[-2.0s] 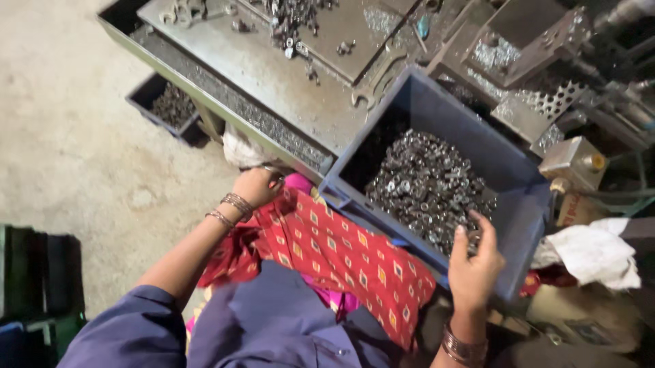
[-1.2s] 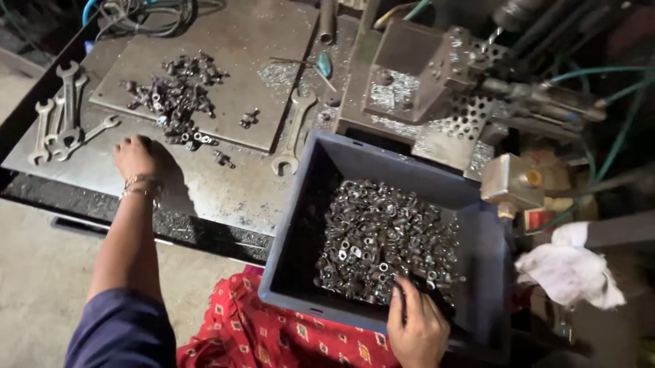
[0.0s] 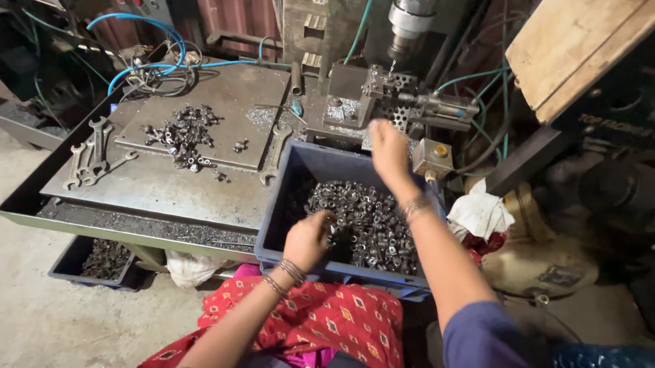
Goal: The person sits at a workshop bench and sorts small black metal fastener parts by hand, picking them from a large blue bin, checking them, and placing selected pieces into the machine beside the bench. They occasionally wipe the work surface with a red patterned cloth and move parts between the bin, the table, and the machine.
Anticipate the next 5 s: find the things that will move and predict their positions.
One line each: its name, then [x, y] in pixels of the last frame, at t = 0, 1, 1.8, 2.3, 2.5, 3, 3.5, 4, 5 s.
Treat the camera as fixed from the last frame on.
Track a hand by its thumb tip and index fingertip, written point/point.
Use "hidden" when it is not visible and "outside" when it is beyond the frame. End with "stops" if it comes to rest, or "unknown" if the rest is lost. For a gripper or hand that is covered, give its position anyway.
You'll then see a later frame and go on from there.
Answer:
small black metal fastener: hidden hidden hidden [340, 234] [339, 232] [344, 218] [404, 110] [395, 105] hidden
left hand: [324, 231]/[328, 217] [327, 239]/[329, 217] [332, 239]/[331, 222] [331, 236]/[333, 217] [329, 241]/[332, 220] [328, 248]/[340, 227] [325, 248]/[334, 225] [327, 249]/[331, 233] [325, 238]/[326, 230]
right hand: [372, 121]/[370, 124] [390, 82]/[381, 90] [357, 218]/[350, 211] [346, 236]/[341, 231] [352, 234]/[352, 220] [358, 216]/[355, 214] [401, 100]/[405, 96] [399, 106]/[395, 95] [438, 168]/[437, 144]

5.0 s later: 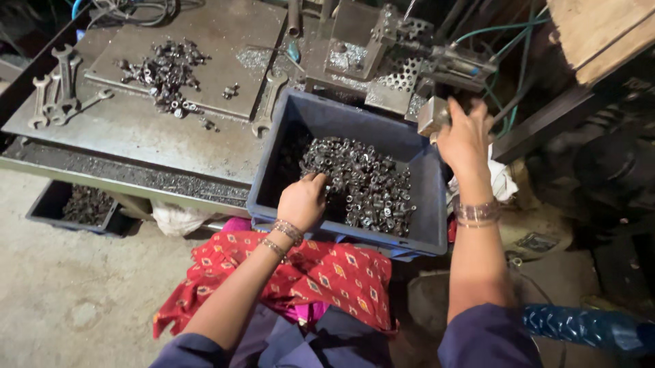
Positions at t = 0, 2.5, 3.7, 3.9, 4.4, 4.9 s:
left hand: [321, 193]/[322, 185] [325, 199]/[326, 177] [333, 195]/[322, 176] [334, 192]/[321, 184] [331, 188]/[321, 191] [334, 197]/[323, 189]
right hand: [444, 126]/[446, 99] [400, 243]/[385, 232] [342, 185]/[339, 183] [344, 183]/[340, 180] stops

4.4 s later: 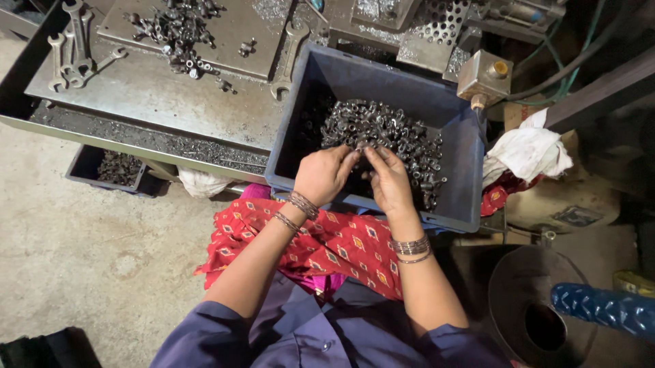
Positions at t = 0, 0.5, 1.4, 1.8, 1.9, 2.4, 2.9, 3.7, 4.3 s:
small black metal fastener: [361, 148] [360, 151] outside [448, 42] [444, 50] outside hidden hidden hidden
left hand: [355, 155]/[344, 159] [358, 165]/[346, 156] [361, 171]/[350, 163] [361, 171]/[351, 162] [360, 171]/[351, 162] [358, 171]/[349, 163] [360, 170]/[350, 163] [366, 165]/[362, 151] [234, 105]/[211, 88]
right hand: [370, 151]/[368, 147] [368, 152]/[369, 146] outside [439, 42]/[439, 44] [443, 37]/[443, 33] outside [466, 17]/[467, 5] [494, 103]/[488, 80] [402, 182]/[406, 168]

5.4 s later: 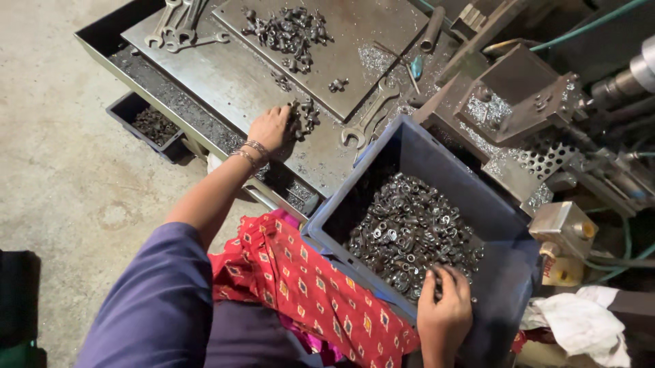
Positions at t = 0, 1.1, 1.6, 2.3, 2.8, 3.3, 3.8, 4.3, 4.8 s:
handful of black metal fasteners: [298, 116] [298, 113] [367, 175] [394, 234] [402, 248] hidden hidden hidden hidden
small black metal fastener: hidden hidden hidden [427, 242] [436, 248] [427, 241] [547, 127] [539, 163] [558, 129]
left hand: [296, 125]/[290, 110] [308, 122]/[305, 116] [363, 171]/[372, 170] [388, 238]/[396, 225] [403, 255]/[393, 240] [371, 157]/[373, 146] [364, 161]/[372, 153] [370, 162]/[375, 154] [364, 164]/[373, 154]
right hand: [431, 273]/[436, 268] [434, 262]/[437, 260] [408, 251]/[426, 227] [423, 246]/[424, 238] [430, 248]/[427, 244] [438, 228]/[431, 230] [570, 109]/[547, 118] [539, 147]/[531, 158] [580, 110]/[574, 114]

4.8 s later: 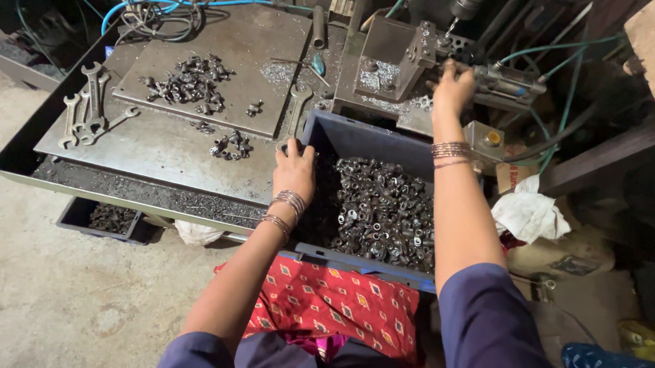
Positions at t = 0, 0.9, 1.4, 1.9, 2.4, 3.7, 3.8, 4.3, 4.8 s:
small black metal fastener: hidden hidden hidden [396, 194] [366, 215] stops
left hand: [305, 165]/[309, 154] [303, 158]/[301, 144] [344, 175]/[344, 162] [346, 195]/[336, 171] [342, 215]/[334, 202] [340, 210]/[333, 197] stops
right hand: [452, 46]/[450, 50] [485, 154]/[490, 135] [381, 186]/[377, 176] [382, 196]/[378, 191] [357, 224]/[359, 216] [355, 223]/[356, 216] [355, 223]/[356, 217] [356, 223]/[360, 219] [356, 225]/[364, 220]

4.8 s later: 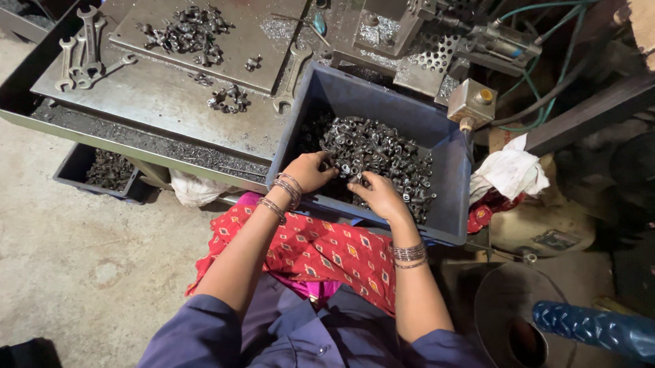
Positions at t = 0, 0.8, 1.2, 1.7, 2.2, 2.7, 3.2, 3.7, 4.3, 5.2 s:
small black metal fastener: [358, 179] [373, 176] [432, 61] [448, 36] [445, 54] [445, 24] hidden hidden hidden hidden
left hand: [337, 172]/[332, 158] [332, 171]/[325, 163] [336, 174]/[333, 163] [337, 177]/[334, 166] [340, 176]/[335, 169] [340, 177]/[337, 168] [338, 176]/[333, 161] [328, 170]/[319, 148] [326, 163]/[317, 116] [331, 171]/[325, 156]
right hand: [350, 186]/[358, 183] [376, 158]/[368, 169] [443, 45]/[430, 52] [451, 25]/[442, 43] [445, 43]/[448, 28] [456, 6]/[445, 11] [487, 120]/[489, 98] [477, 119]/[483, 99] [327, 185]/[328, 152] [336, 172]/[342, 161]

